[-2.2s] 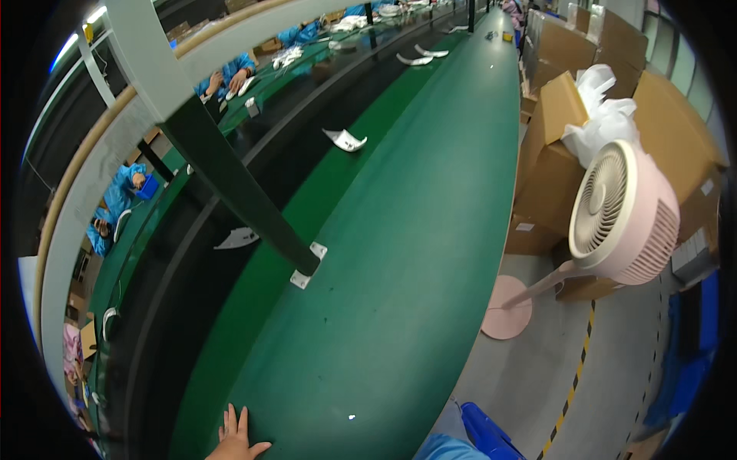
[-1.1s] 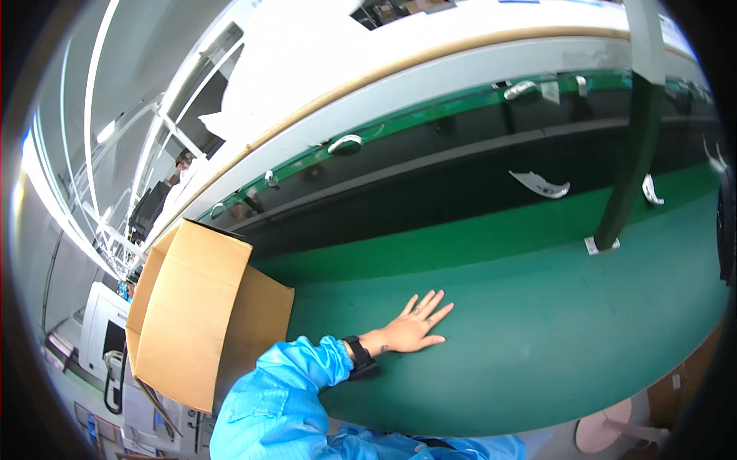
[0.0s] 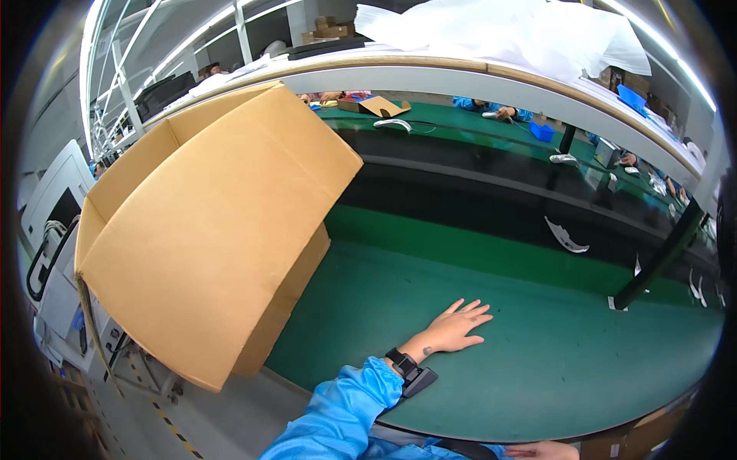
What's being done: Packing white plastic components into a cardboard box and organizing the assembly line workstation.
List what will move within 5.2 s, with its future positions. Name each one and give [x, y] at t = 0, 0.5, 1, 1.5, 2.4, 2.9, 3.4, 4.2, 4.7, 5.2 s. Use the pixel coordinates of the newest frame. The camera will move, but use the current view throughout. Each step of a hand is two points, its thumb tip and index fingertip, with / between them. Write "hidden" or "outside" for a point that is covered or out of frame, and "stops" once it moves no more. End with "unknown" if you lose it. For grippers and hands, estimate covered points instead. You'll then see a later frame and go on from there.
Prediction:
white curved plastic part: [564, 237] [564, 237] [564, 237] [564, 237] [439, 264] [412, 311] [417, 311] [470, 345] [462, 349] [457, 359]
white curved plastic part: [638, 268] [638, 268] [638, 268] [638, 268] [638, 268] [638, 268] [537, 272] [485, 352] [468, 360] [464, 362]
right hand: [518, 459]/[510, 453] [525, 343]/[545, 309] [526, 310]/[553, 289] [527, 310]/[550, 288] [502, 268]/[501, 265] [589, 270]/[600, 251] [571, 279]/[574, 265] [506, 298]/[497, 288] [496, 316]/[489, 305] [490, 324]/[495, 308]

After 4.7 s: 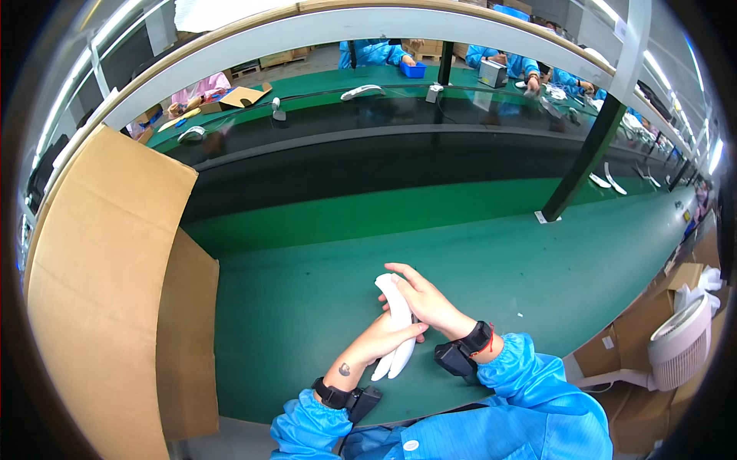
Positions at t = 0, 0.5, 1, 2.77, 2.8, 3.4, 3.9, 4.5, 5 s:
white curved plastic part: [394, 308] [404, 318] [418, 299] [411, 288] [412, 288] [412, 287] [415, 287] [402, 300] [401, 294]
white curved plastic part: [404, 316] [411, 319] [424, 300] [423, 289] [423, 289] [422, 289] [424, 289] [414, 311] [414, 308]
left hand: [425, 324]/[424, 323] [420, 328]/[412, 308] [418, 327]/[404, 288] [415, 319]/[394, 280] [414, 319]/[394, 280] unknown
right hand: [395, 278]/[386, 267] [396, 286]/[397, 266] [417, 258]/[425, 241] [428, 261]/[423, 246] [428, 261]/[423, 246] [430, 258]/[426, 249] [430, 259]/[425, 250] [411, 287]/[399, 263] [409, 289]/[398, 262]

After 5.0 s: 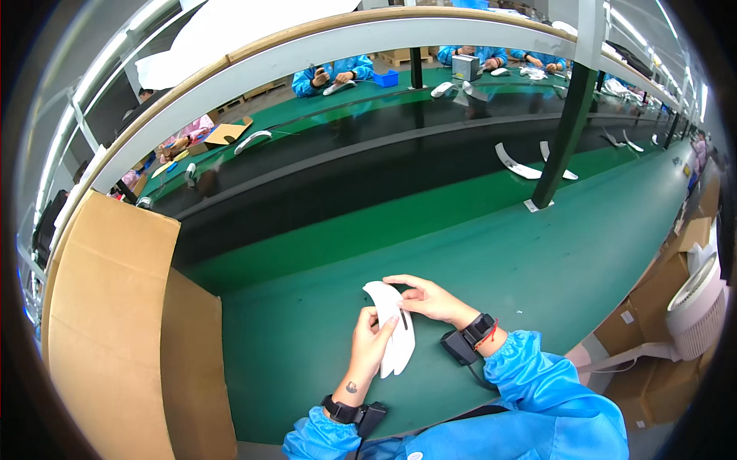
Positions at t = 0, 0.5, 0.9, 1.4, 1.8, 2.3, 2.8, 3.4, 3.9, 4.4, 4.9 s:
white curved plastic part: [516, 166] [516, 166] [516, 166] [516, 166] [478, 196] [257, 370] [377, 328] [371, 335] [377, 332] [371, 329] [355, 334]
white curved plastic part: [550, 161] [550, 161] [550, 161] [550, 161] [550, 161] [550, 161] [550, 161] [550, 161] [550, 161] [550, 161] [434, 195]
left hand: [395, 318]/[388, 309] [392, 318]/[361, 297] [403, 328]/[395, 301] [407, 324]/[398, 300] [407, 321]/[399, 296] [410, 323]/[399, 298] [400, 319]/[392, 298] [398, 318]/[387, 296] [409, 330]/[390, 297] [409, 329]/[400, 305] [407, 329]/[402, 305]
right hand: [400, 305]/[385, 280] [401, 306]/[389, 285] [416, 285]/[411, 263] [493, 199]/[510, 184] [513, 180]/[519, 170] [497, 223]/[514, 201] [432, 337]/[428, 320] [416, 342]/[399, 299] [414, 332]/[404, 305] [484, 212]/[505, 186] [458, 198]/[468, 181]

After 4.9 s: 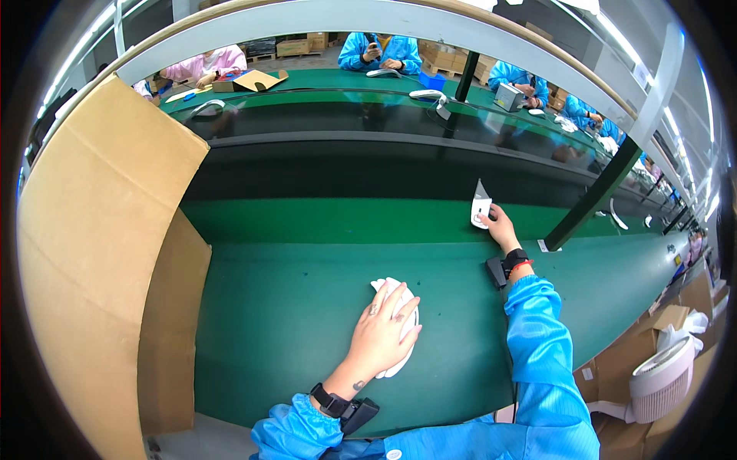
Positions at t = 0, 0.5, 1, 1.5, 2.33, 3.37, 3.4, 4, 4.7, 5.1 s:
white curved plastic part: [391, 316] [392, 318] [391, 322] [392, 322] [380, 332] [378, 330] [379, 325] [398, 324] [405, 325] [366, 333]
white curved plastic part: [402, 319] [401, 320] [401, 324] [402, 322] [395, 332] [391, 333] [391, 333] [409, 325] [415, 325] [389, 325]
white curved plastic part: [410, 322] [410, 322] [408, 328] [412, 320] [409, 330] [399, 331] [399, 331] [414, 326] [419, 326] [394, 322]
white curved plastic part: [480, 207] [466, 253] [419, 343] [411, 336] [427, 329] [430, 332] [431, 332] [464, 329] [484, 322] [654, 206]
left hand: [415, 327]/[417, 302] [413, 321]/[415, 301] [408, 319]/[409, 297] [419, 322]/[404, 283] [378, 297]/[371, 281] [388, 310]/[360, 295] [391, 313]/[363, 299] [421, 341]/[400, 307] [428, 340]/[405, 293] [446, 412]/[330, 288]
right hand: [478, 216]/[490, 203] [465, 228]/[457, 220] [435, 310]/[421, 291] [426, 305]/[417, 280] [426, 306]/[419, 284] [414, 316]/[410, 296] [414, 316]/[409, 296] [428, 320]/[411, 299] [436, 315]/[420, 304] [429, 308]/[422, 295]

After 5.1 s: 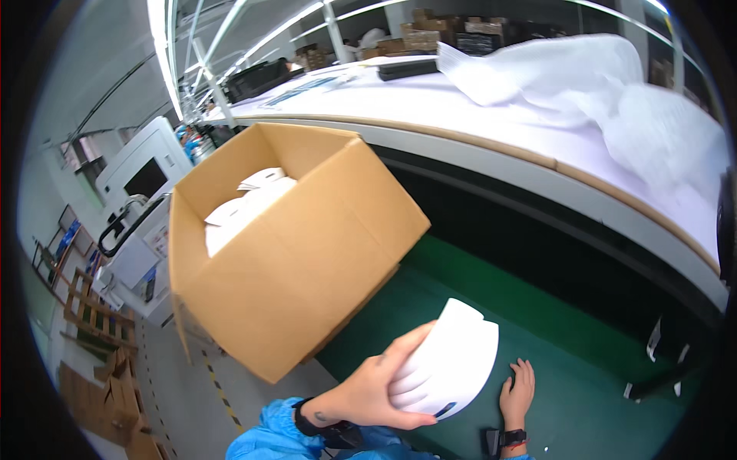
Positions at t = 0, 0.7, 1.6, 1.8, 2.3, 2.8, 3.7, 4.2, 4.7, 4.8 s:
white curved plastic part: [432, 354] [227, 153] [229, 207] [228, 212] [231, 211] [233, 205] hidden hidden hidden hidden
white curved plastic part: [444, 359] [232, 152] [233, 210] [232, 215] [234, 214] [236, 208] hidden hidden hidden hidden
white curved plastic part: [457, 363] [238, 152] [236, 213] [235, 218] [237, 217] [238, 211] hidden hidden hidden hidden
white curved plastic part: [472, 368] [245, 153] [242, 220] [240, 224] [242, 224] [243, 220] hidden hidden hidden hidden
left hand: [429, 421]/[432, 324] [234, 164]/[228, 137] [230, 226]/[235, 208] [232, 230]/[227, 211] [241, 230]/[231, 210] [241, 218]/[232, 201] [246, 221]/[244, 212] [240, 164]/[238, 159] [427, 201]/[458, 185] [498, 313]/[511, 304]
right hand: [511, 381]/[515, 368] [503, 396]/[518, 381] [505, 396]/[519, 383] [505, 395]/[519, 383] [507, 395]/[520, 385] [506, 394]/[519, 383] [504, 417]/[520, 400] [495, 412]/[511, 399] [580, 392]/[598, 393] [608, 394]/[616, 408]

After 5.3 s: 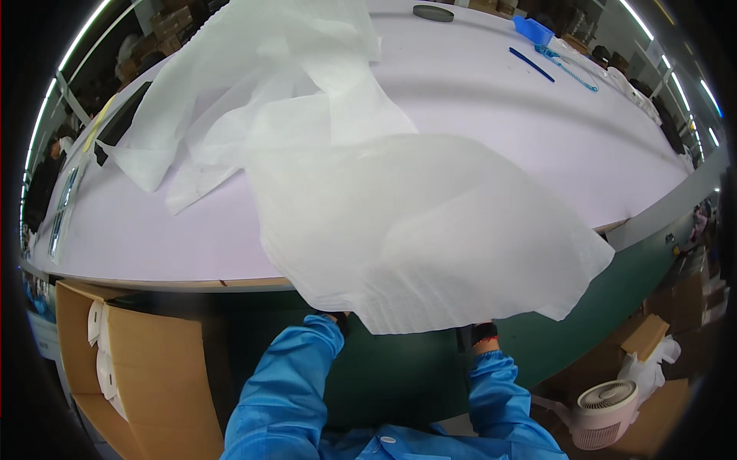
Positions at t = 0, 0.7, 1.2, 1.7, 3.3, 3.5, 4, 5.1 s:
white curved plastic part: hidden [380, 351] [355, 357] [355, 355] [355, 355] [355, 355] hidden hidden
large open cardboard box: [138, 368] [138, 368] [138, 368] [138, 368] [139, 379] [142, 379] [135, 393] [125, 383]
left hand: [371, 273]/[369, 259] [358, 374]/[364, 369] [332, 336]/[336, 333] [317, 391]/[313, 380] [78, 389]/[84, 387] [79, 388]/[82, 386] [87, 405]/[88, 403] [81, 405]/[79, 391]
right hand: [473, 271]/[473, 269] [405, 320]/[403, 321] [385, 323]/[390, 324] [405, 322]/[406, 320] [198, 398]/[211, 375] [235, 419]/[232, 409] [131, 389]/[148, 378] outside/[250, 441]

